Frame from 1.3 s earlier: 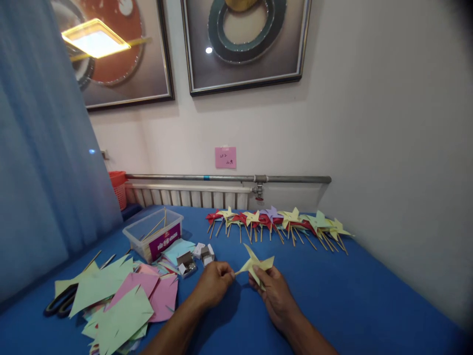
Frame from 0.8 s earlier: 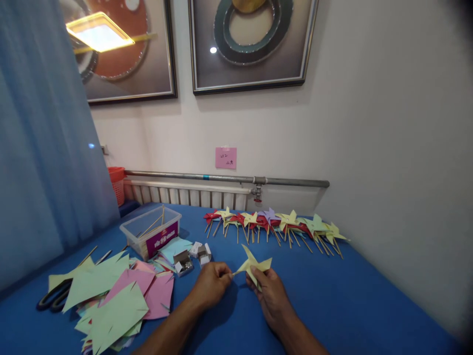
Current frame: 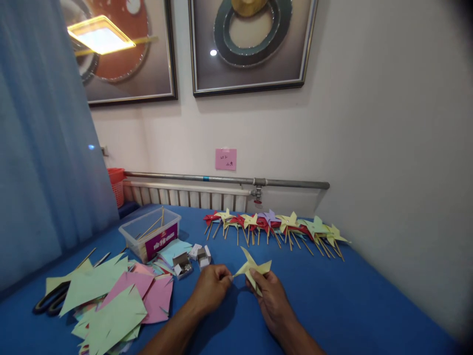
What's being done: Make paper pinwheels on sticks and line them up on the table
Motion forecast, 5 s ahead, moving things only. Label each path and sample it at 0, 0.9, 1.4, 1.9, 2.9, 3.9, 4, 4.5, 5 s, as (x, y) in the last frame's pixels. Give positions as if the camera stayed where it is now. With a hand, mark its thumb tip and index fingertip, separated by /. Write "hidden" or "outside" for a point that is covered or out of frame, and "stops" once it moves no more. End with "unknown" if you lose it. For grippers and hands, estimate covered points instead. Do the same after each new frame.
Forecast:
yellow paper pinwheel on a stick: (253, 267) (253, 267) (253, 267) (254, 267) (253, 267) (259, 256) (252, 247) (241, 212) (238, 218)
left hand: (230, 277)/(231, 284) (231, 278)/(233, 286) (232, 280)/(234, 287) (232, 279)/(235, 288) (233, 278)/(234, 289) (226, 280)/(230, 286) (225, 277)/(228, 284) (236, 238)/(238, 245) (236, 240)/(238, 244)
right hand: (247, 268)/(251, 267) (248, 267)/(252, 268) (248, 266)/(252, 267) (249, 265)/(253, 265) (250, 265)/(253, 264) (265, 256)/(268, 258) (270, 253)/(271, 258) (256, 261)/(253, 269) (255, 262)/(253, 269)

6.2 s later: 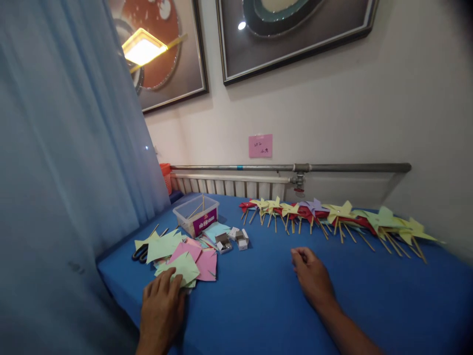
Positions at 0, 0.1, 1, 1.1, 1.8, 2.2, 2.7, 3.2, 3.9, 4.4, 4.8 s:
light green pinwheel paper: (180, 269) (179, 270) (290, 246) (293, 247) (286, 252) (285, 254) (286, 256) (289, 258) stops
left hand: (179, 286)/(184, 278) (174, 284)/(180, 282) (293, 267)/(297, 270) (292, 265)/(295, 265) (281, 244)/(273, 249) (276, 242)/(271, 246) (274, 244)/(271, 247) (272, 250)/(281, 256) (269, 257)/(286, 260) (280, 261)/(284, 263) (285, 269)/(289, 268)

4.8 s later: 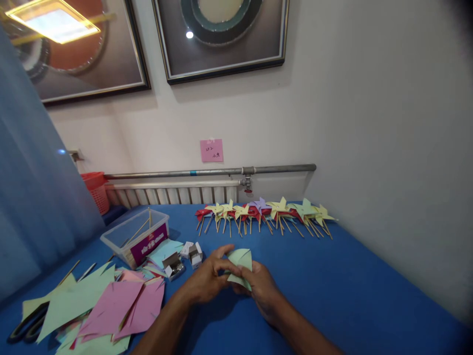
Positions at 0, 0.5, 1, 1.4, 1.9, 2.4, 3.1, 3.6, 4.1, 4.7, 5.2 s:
light green pinwheel paper: (240, 266) (240, 267) (240, 268) (240, 266) (238, 270) (237, 269) (238, 263) (231, 261) (230, 265) (235, 266) (237, 267)
left hand: (237, 280)/(241, 276) (235, 286)/(243, 277) (236, 289)/(242, 283) (233, 270)/(233, 272) (232, 276)/(229, 274) (232, 274)/(227, 262) (240, 262)/(233, 269) (227, 259)/(219, 264) (227, 265)/(221, 268) (239, 267)/(226, 271) (239, 265)/(229, 273)
right hand: (234, 262)/(230, 261) (233, 263)/(230, 262) (231, 264)/(230, 265) (231, 264)/(230, 263) (231, 269)/(226, 271) (232, 266)/(228, 271) (234, 261)/(231, 263) (239, 259)/(235, 251) (238, 274)/(233, 276) (235, 268)/(241, 272) (237, 270)/(242, 266)

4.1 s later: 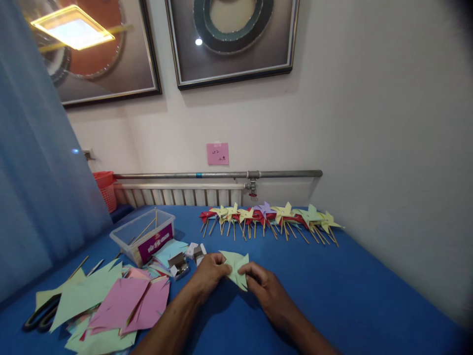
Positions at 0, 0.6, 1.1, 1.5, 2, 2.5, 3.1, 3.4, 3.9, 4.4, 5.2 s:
light green pinwheel paper: (235, 267) (239, 269) (241, 270) (241, 268) (242, 272) (238, 274) (238, 275) (238, 275) (241, 277) (243, 281) (241, 267)
left hand: (231, 268)/(225, 270) (244, 270)/(231, 273) (244, 268)/(234, 275) (244, 269)/(233, 274) (239, 275)/(234, 277) (236, 277)/(232, 278) (237, 274)/(233, 276) (238, 275)/(233, 276) (243, 277)/(235, 279) (242, 279)/(237, 280) (239, 263)/(232, 268)
right hand: (243, 277)/(238, 278) (239, 271)/(246, 275) (241, 273)/(246, 270) (241, 273)/(244, 264) (249, 263)/(252, 268) (246, 268)/(246, 275) (245, 265)/(241, 269) (244, 268)/(241, 273) (242, 275)/(241, 277) (244, 280)/(244, 285) (237, 264)/(236, 262)

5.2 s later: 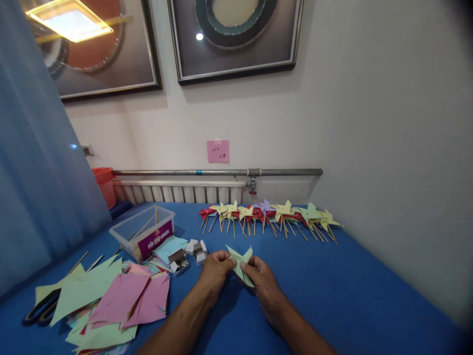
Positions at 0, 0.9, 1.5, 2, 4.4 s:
left hand: (240, 260)/(232, 265) (179, 254)/(182, 260) (183, 263)/(183, 265) (183, 261)/(183, 263) (229, 266)/(225, 269)

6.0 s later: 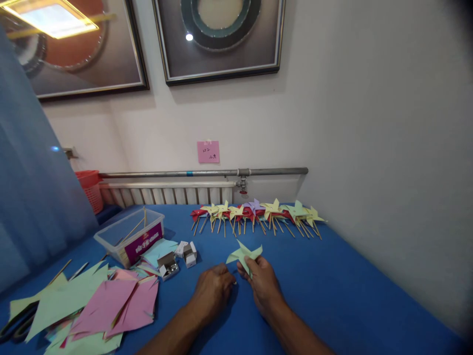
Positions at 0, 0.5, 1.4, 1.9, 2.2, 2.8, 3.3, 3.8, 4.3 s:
light green pinwheel paper: (245, 255) (244, 256) (242, 257) (234, 264) (233, 264) stops
left hand: (230, 281)/(236, 290) (232, 281)/(235, 289) (226, 267)/(230, 274) (228, 266)/(230, 273) (228, 263)/(229, 274) (227, 263)/(227, 271) (225, 264)/(225, 271) stops
right hand: (241, 254)/(242, 254) (241, 254)/(242, 252) (237, 256)/(238, 253) (227, 263)/(226, 257) (225, 265)/(224, 258) stops

